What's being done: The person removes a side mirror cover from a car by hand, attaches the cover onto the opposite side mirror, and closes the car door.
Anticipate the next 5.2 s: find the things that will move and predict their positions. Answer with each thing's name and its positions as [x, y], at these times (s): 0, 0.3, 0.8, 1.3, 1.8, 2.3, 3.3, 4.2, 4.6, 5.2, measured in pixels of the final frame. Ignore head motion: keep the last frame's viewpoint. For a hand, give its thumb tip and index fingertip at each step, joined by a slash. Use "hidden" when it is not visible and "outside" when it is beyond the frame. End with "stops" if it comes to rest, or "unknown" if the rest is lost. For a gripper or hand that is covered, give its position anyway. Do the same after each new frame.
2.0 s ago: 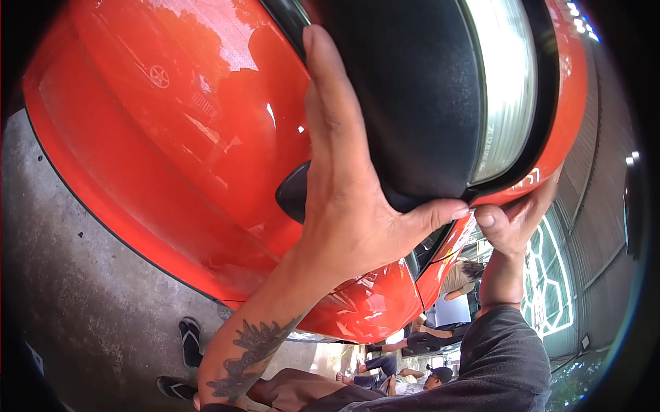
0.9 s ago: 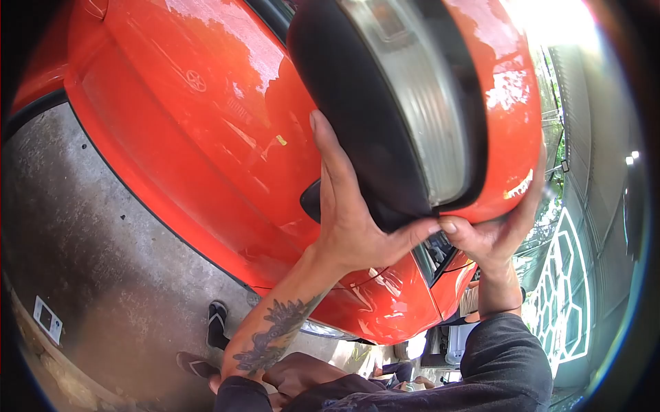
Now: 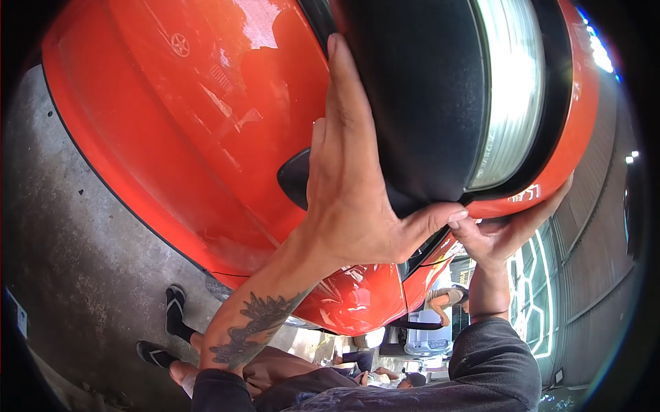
red side mirror cover: [580, 108] [572, 99] [541, 78] [446, 81] [481, 89] [471, 89] [523, 114] [517, 104] [523, 104] [523, 104]
left hand: [454, 216]/[331, 51] [472, 236]/[333, 50] [478, 225]/[330, 62] [464, 223]/[355, 89] [486, 210]/[383, 89] [434, 141]/[361, 85] [511, 188]/[506, 119] outside outside outside
right hand: [438, 220]/[561, 155] [442, 231]/[551, 155] [433, 255]/[528, 176] [451, 223]/[530, 154] [528, 147]/[513, 102] [526, 154]/[516, 117] [492, 161]/[493, 143] [487, 152]/[483, 145] [494, 140]/[473, 123] [491, 127]/[463, 109]

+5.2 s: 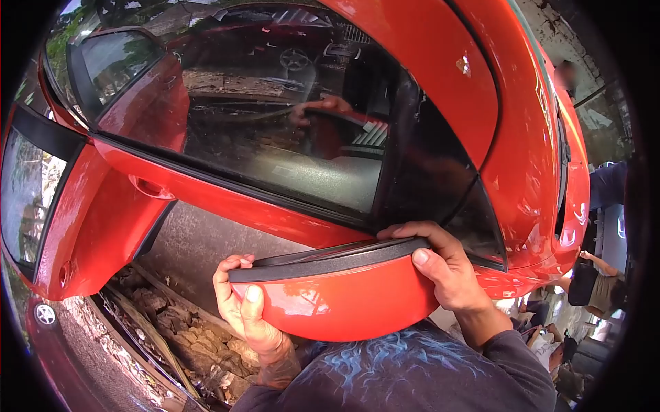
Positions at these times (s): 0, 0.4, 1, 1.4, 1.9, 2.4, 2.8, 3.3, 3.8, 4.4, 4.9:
red side mirror cover: [338, 301] [337, 300] [325, 298] [326, 299] [350, 286] [349, 285] [337, 294] [338, 294] [353, 290] [348, 287] [343, 290]
left hand: [255, 290]/[231, 257] [255, 284]/[232, 258] [247, 309]/[243, 252] [241, 313]/[240, 254] [217, 276]/[233, 247] [212, 279]/[239, 248] [207, 276]/[220, 249] [203, 287]/[226, 264] [234, 286]/[241, 259] [266, 295]/[258, 270] [295, 329]/[249, 266]
right hand: [414, 252]/[393, 233] [415, 252]/[396, 234] [421, 250]/[408, 230] [421, 249]/[402, 234] [440, 256]/[402, 227] [400, 328]/[419, 255] [401, 306]/[407, 255] [396, 311]/[409, 251] [403, 329]/[435, 244] [457, 301]/[464, 268] [452, 301]/[455, 272]

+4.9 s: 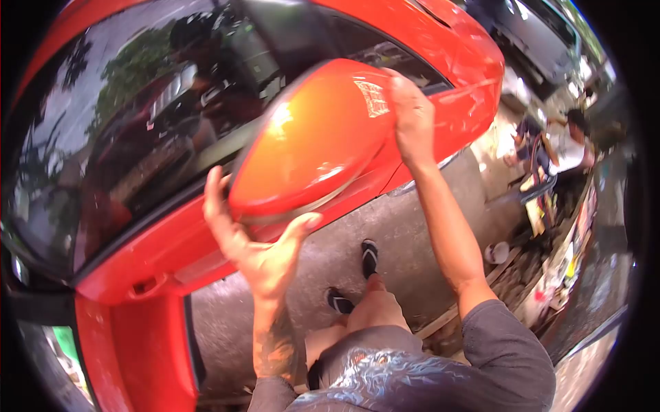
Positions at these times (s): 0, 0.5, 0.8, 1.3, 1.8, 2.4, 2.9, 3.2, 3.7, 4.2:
red side mirror cover: [315, 139] [302, 125] [289, 120] [273, 111] [331, 130] [362, 152] [370, 148] [375, 148] [373, 156] [393, 173]
left hand: [317, 211]/[222, 169] [246, 217]/[182, 193] [219, 231]/[171, 203] [212, 236]/[169, 208] [304, 221]/[213, 211] [381, 239]/[311, 269] [403, 234]/[316, 274] [354, 270]/[315, 256] [342, 287]/[317, 261] [367, 274]/[326, 277]
right hand: [396, 80]/[382, 75] [344, 183]/[363, 146] [348, 167]/[372, 117] [354, 160]/[359, 114] [391, 124]/[361, 99] [389, 95]/[340, 113] [387, 87]/[338, 107] [341, 71]/[321, 91] [320, 75]/[328, 101] [383, 209]/[328, 181]

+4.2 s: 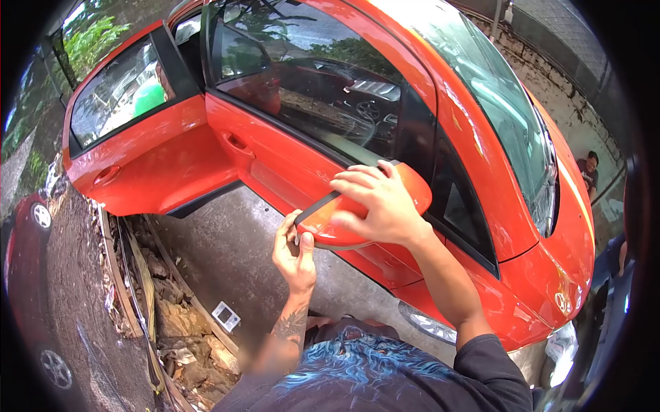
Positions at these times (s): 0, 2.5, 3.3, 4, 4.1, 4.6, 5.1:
red side mirror cover: [361, 209] [338, 199] stops
red rear car door: [150, 134] [150, 134] [150, 134] [150, 134] [150, 134] [150, 134] [143, 145]
left hand: [307, 232]/[298, 217] [192, 271]/[190, 270] [149, 193]/[153, 190] [178, 139]/[177, 119] [177, 140]/[175, 119] [144, 128]/[152, 108] [96, 161]/[98, 160]
right hand: [343, 217]/[340, 183] [342, 291]/[345, 293] [224, 143]/[238, 145] [199, 179]/[209, 172] [201, 182]/[209, 175] [171, 106]/[182, 108] [224, 234]/[232, 239]

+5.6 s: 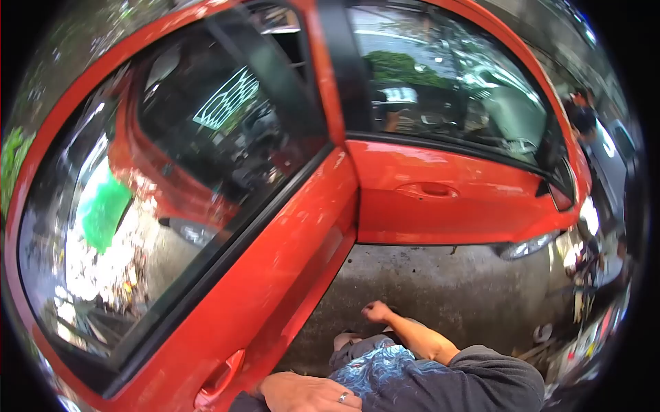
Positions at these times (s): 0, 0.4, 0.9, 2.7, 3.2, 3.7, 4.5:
red rear car door: [222, 268] [222, 268] [222, 268] hidden [215, 179] [234, 137] [234, 137]
left hand: outside [470, 398]/[482, 399] [614, 290]/[613, 284] unknown
right hand: [364, 312]/[365, 311] [423, 319]/[422, 320] [487, 363]/[485, 366] unknown

